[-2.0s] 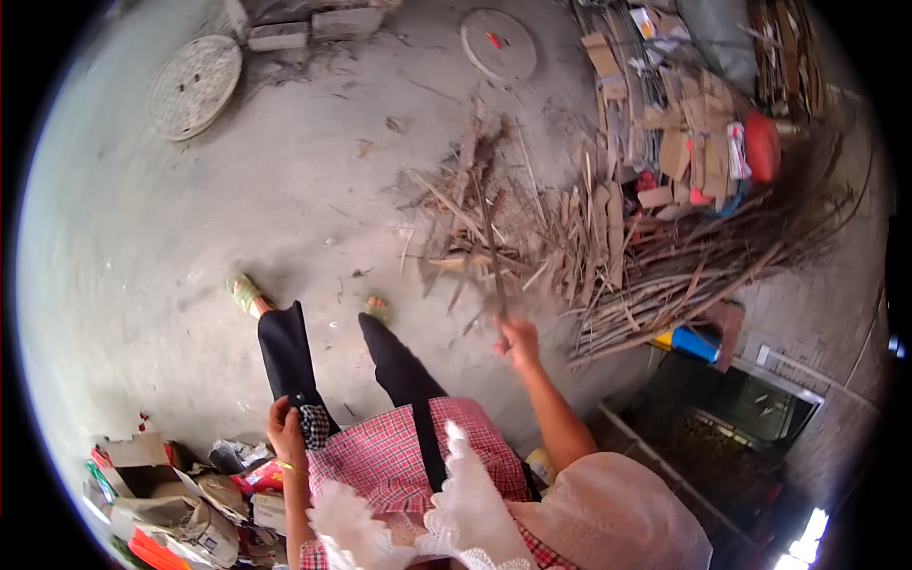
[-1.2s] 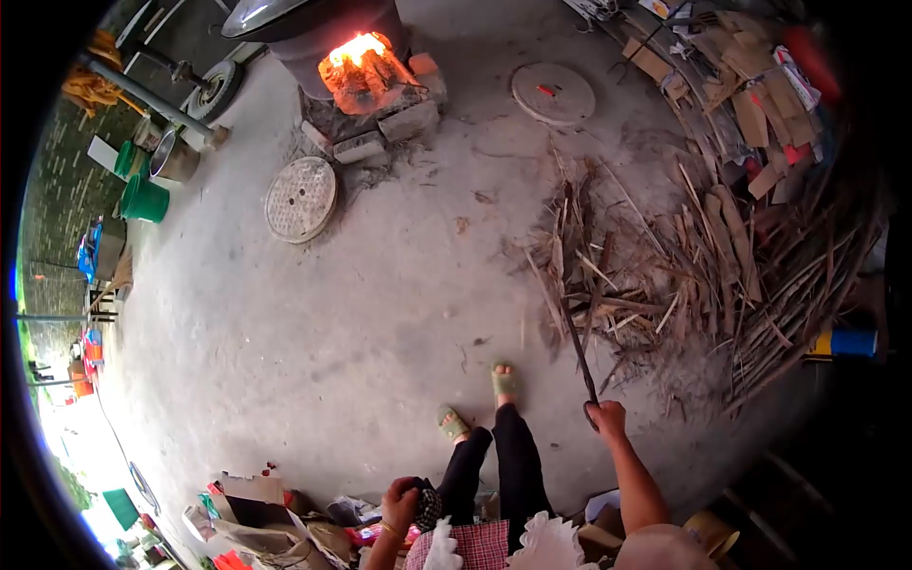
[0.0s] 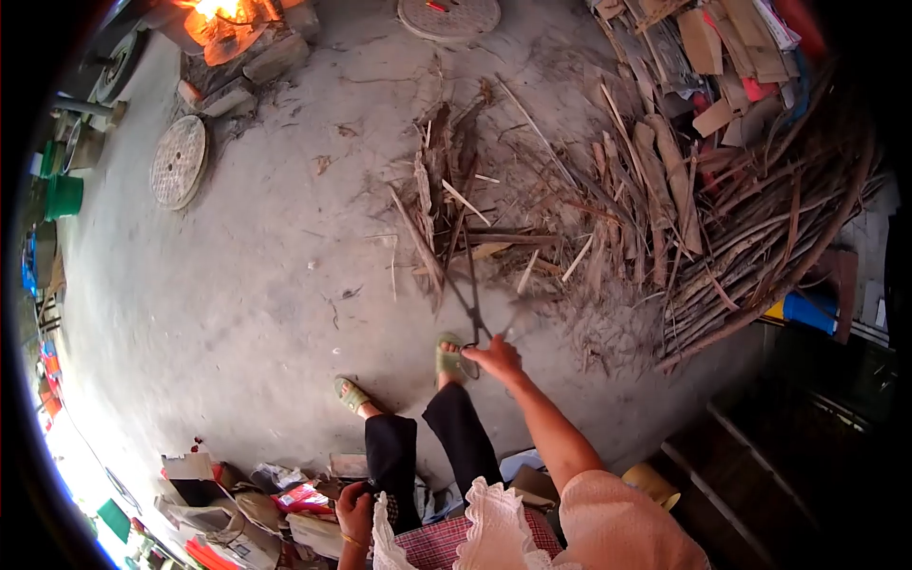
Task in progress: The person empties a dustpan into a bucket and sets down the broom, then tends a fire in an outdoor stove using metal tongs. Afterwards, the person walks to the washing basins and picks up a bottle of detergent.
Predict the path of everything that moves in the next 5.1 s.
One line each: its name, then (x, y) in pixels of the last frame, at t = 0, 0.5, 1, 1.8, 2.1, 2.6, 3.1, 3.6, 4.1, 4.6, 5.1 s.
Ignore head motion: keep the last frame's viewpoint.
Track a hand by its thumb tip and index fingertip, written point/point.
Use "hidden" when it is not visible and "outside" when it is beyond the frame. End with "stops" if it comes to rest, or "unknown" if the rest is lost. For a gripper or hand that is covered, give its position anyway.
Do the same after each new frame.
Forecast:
long metal fire tongs: (475, 311) (482, 291) (439, 294) (178, 112) (127, 141) (133, 151) (126, 167) (157, 79) (176, 67) (187, 32) (175, 55)
black and white checkered cloth: (385, 510) (377, 516) (354, 517) (161, 415) (147, 400) (161, 426) (164, 426) (179, 401) (149, 318) (150, 302) (138, 305)
bundle of bark and wood scraps: (435, 192) (429, 192) (360, 214) (180, 106) (122, 125) (122, 147) (100, 159) (141, 87) (135, 90) (170, 52) (126, 88)
left hand: (367, 496)/(365, 486) (358, 504)/(356, 492) (328, 506)/(324, 494) (156, 416)/(156, 406) (141, 393)/(141, 385) (156, 422)/(155, 413) (159, 421)/(160, 413) (175, 399)/(176, 393) (148, 317)/(155, 315) (147, 302)/(157, 301) (136, 305)/(145, 303)
right hand: (471, 353)/(496, 343) (509, 342)/(520, 342) (539, 386)/(544, 368) (203, 140)/(207, 142) (98, 201)/(104, 200) (135, 196)/(135, 199) (120, 235)/(126, 231) (178, 100)/(176, 104) (179, 76)/(182, 76) (190, 34)/(191, 35) (178, 62)/(180, 62)

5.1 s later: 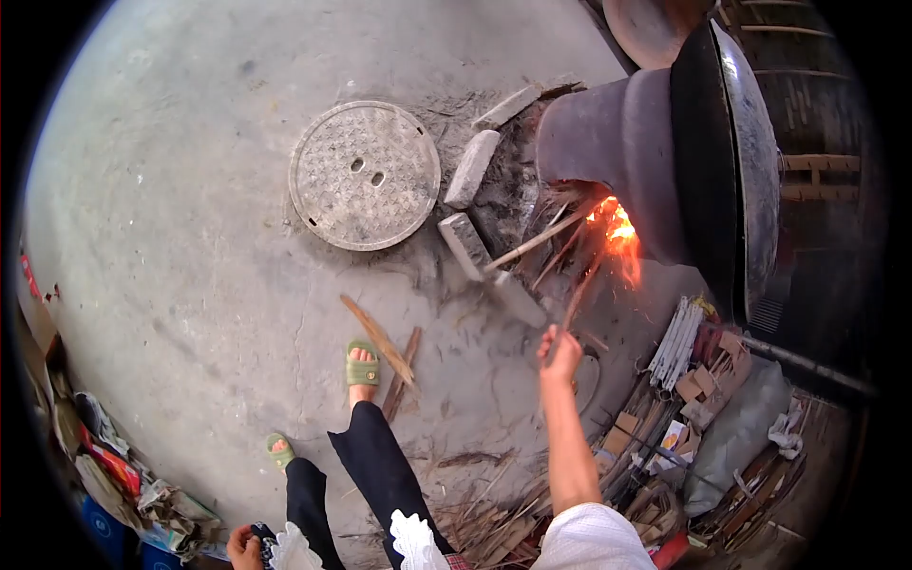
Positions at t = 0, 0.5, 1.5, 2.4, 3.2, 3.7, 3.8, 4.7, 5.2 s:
long metal fire tongs: (573, 304) (574, 246) (391, 530) outside outside outside outside outside outside
black and white checkered cloth: (266, 547) (286, 554) outside outside outside outside outside outside outside
short pieces of firewood: hidden hidden hidden outside outside (443, 569) (443, 569) outside outside
left hand: (258, 540)/(259, 529) (271, 539)/(272, 530) outside outside outside outside outside outside outside
right hand: (558, 326)/(556, 331) (569, 272)/(567, 277) (422, 529)/(432, 533) outside outside outside outside outside outside

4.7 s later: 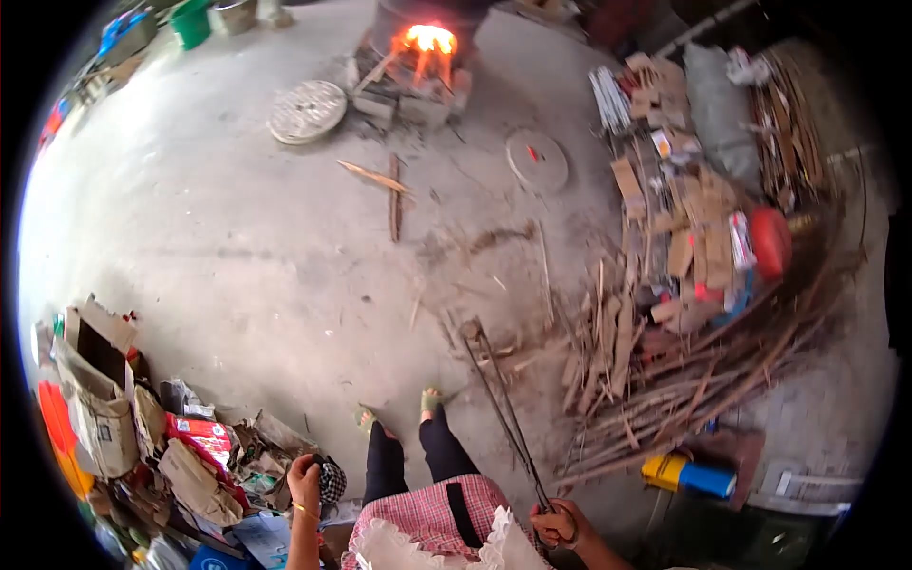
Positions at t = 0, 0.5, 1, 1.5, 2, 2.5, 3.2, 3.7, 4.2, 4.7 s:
long metal fire tongs: (510, 423) (412, 123) (351, 55) (377, 43) (386, 36) (334, 64) (283, 93) (268, 82) (268, 82) hidden
black and white checkered cloth: (329, 480) (297, 413) (226, 328) (231, 288) (265, 211) (274, 245) (270, 227) (195, 118) (81, 124) hidden
short pieces of firewood: (475, 333) (397, 94) (370, 51) (390, 47) (414, 53) hidden hidden hidden hidden hidden
left hand: (316, 466)/(315, 457) (279, 401)/(278, 394) (213, 320)/(213, 315) (220, 282)/(220, 281) (254, 210)/(257, 217) (261, 246)/(262, 249) (260, 234)/(259, 238) (182, 124)/(182, 127) (73, 141)/(78, 131) unknown
right hand: (536, 518)/(537, 517) (473, 277)/(480, 271) (401, 141)/(408, 135) (415, 92)/(416, 92) (393, 57)/(398, 59) (365, 88)/(369, 90) (303, 114)/(311, 104) (194, 115)/(194, 126) (65, 136)/(74, 129) unknown

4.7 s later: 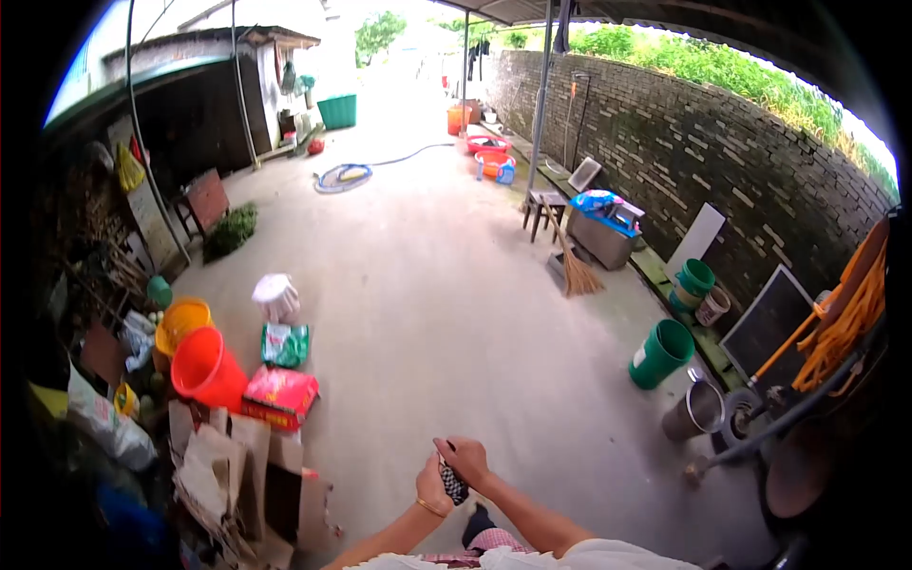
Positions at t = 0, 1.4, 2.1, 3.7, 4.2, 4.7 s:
black and white checkered cloth: (453, 482) (384, 160) (295, 175) (310, 182) (364, 132) (408, 118)
pink stool with white towel cover: (276, 296) (276, 296) (276, 296) (298, 204) (355, 141) (403, 126)
left hand: (427, 455)/(444, 454) (381, 169)/(386, 173) (298, 181)/(294, 183) (283, 189)/(281, 194) (348, 124)/(346, 126) (396, 112)/(396, 113)
right hand: (434, 446)/(446, 454) (376, 155)/(381, 159) (287, 173)/(291, 174) (307, 180)/(311, 184) (366, 128)/(369, 131) (411, 114)/(414, 118)

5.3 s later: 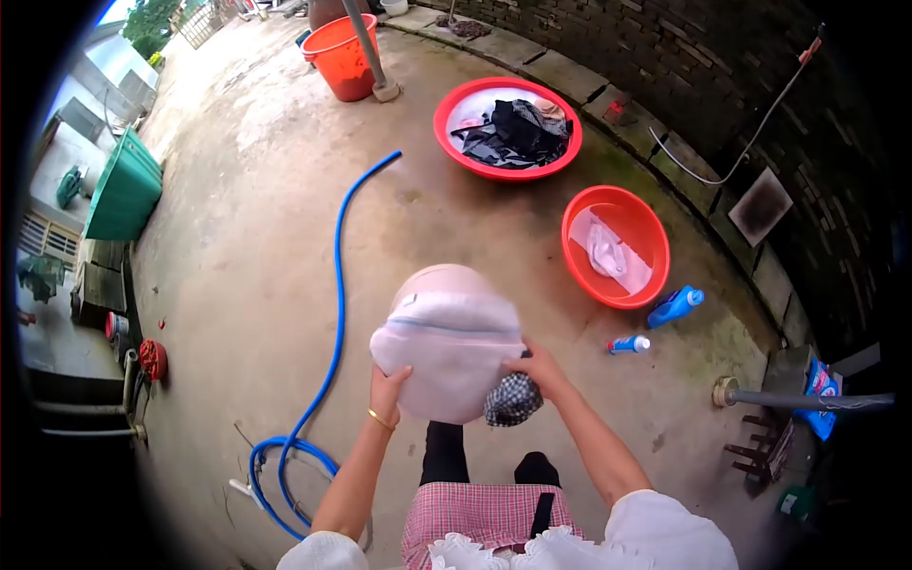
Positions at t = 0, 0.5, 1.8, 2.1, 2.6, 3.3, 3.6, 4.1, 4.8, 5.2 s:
black and white checkered cloth: (512, 400) (484, 317) (452, 333) (441, 300) (473, 276) (509, 250) (539, 361) (570, 372) stops
pink stool with white towel cover: (446, 343) (437, 271) stops
large blue detergent bottle: (674, 306) (674, 306) (674, 306) (674, 306) (674, 306) (674, 306) (674, 306) (674, 306) (694, 281) (644, 229)
left hand: (410, 371)/(396, 347) (408, 254)/(404, 252) (515, 236)/(508, 235) (489, 204)/(489, 209) (503, 99)/(493, 112) (584, 216)/(569, 223) (592, 235)/(586, 241) (601, 242)/(600, 245) (615, 229)/(617, 230) (636, 189)/(638, 193)
right hand: (506, 363)/(509, 339) (465, 251)/(469, 251) (567, 305)/(572, 298) (564, 283)/(565, 287) (512, 221)/(513, 231) (578, 219)/(583, 230) (588, 321)/(597, 336) (657, 308)/(663, 321) (686, 285)/(689, 293) (649, 238)/(656, 241)

